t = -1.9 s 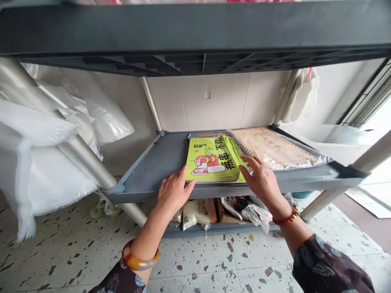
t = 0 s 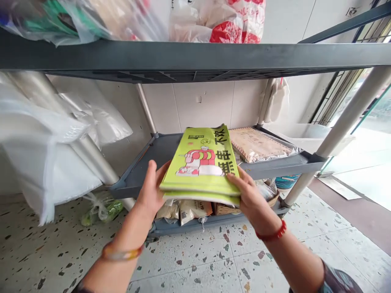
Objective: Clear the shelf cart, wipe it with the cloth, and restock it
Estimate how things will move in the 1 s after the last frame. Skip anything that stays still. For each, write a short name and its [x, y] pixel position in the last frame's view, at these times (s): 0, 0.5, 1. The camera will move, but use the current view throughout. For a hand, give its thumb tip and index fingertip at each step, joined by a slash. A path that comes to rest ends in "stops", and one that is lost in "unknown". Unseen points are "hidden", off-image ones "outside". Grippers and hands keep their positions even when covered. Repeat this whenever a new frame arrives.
stack of lime-green printed bags: [203, 161] [170, 224] [152, 269]
left hand: [157, 162]/[179, 161] [146, 231]/[155, 219] outside/[145, 282]
right hand: [224, 175]/[223, 165] [205, 241]/[199, 219] [178, 270]/[179, 268]

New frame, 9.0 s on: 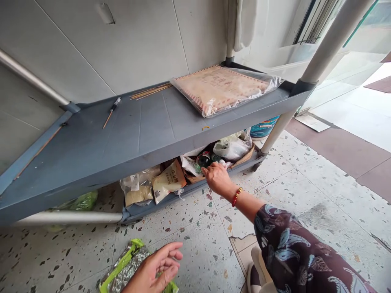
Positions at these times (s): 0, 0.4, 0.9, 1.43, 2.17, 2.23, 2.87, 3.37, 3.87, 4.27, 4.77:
cardboard box of bagged odds and ends: [217, 157] [217, 157] [212, 159] [204, 166] [221, 157] [221, 159] [233, 156] stops
cream and orange sugar packet: [169, 181] [169, 181] [169, 181] [169, 181] [169, 181] [169, 181] [169, 181] [169, 181] [164, 192] [163, 214] [133, 257]
left hand: [178, 264]/[183, 249] [185, 221]/[184, 212] [194, 180]/[192, 171] [179, 184]/[179, 184] [210, 172]/[209, 172] [211, 173]/[209, 173] [205, 192]/[206, 179] [153, 260]/[156, 250] [151, 247]/[156, 242] [126, 246]/[139, 237] outside/[102, 281]
right hand: [207, 173]/[205, 171] [231, 145]/[227, 136] [251, 150]/[246, 144] [245, 164]/[246, 153] [260, 137]/[255, 135] [260, 138]/[256, 136] [201, 184]/[195, 176] [174, 200]/[175, 192] [161, 197]/[166, 196] [153, 226]/[155, 223] [120, 246]/[129, 246]

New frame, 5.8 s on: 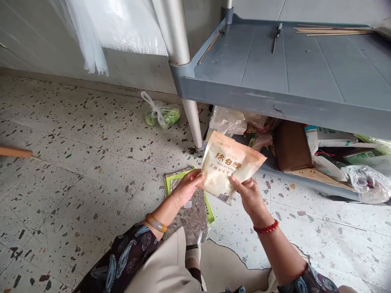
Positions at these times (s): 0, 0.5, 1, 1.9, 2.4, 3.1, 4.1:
cream and orange sugar packet: [229, 166] [231, 168] [230, 168] [228, 167] [204, 192] [201, 195] [203, 200]
left hand: [205, 176]/[209, 173] [208, 179]/[213, 174] [209, 178]/[213, 172] [207, 178]/[212, 171] [195, 180]/[197, 182] [196, 190]/[195, 190] [191, 193]/[197, 197]
right hand: [230, 178]/[229, 175] [234, 177]/[232, 177] [233, 176]/[231, 176] [227, 184]/[228, 170] [208, 209]/[205, 198] [244, 159]/[242, 150] unknown

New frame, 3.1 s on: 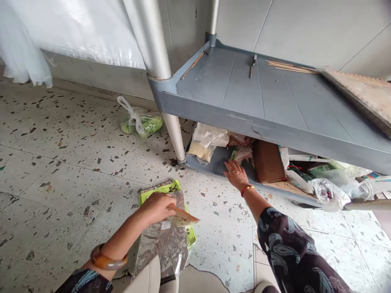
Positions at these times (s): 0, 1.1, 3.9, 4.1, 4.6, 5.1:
cream and orange sugar packet: [182, 216] [183, 220] [191, 212] [191, 211] [190, 216] [186, 217]
clear bag of pale yellow powder: [206, 142] hidden hidden [228, 130] stops
left hand: [176, 211]/[175, 211] [170, 214]/[176, 219] [175, 216]/[187, 211] [174, 218]/[187, 211] [176, 217]/[181, 221] [174, 218]/[180, 222]

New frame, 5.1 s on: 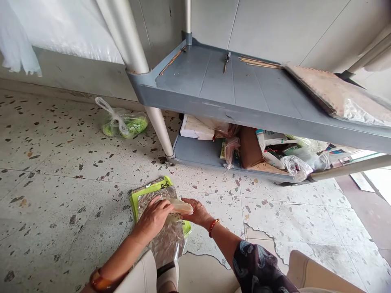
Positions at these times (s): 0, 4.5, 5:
cream and orange sugar packet: [179, 207] [259, 139] [259, 139]
wrapped pack of brown striped paper bags: [336, 94] [389, 73] outside
right hand: [179, 222]/[180, 203] [332, 108]/[335, 104] outside

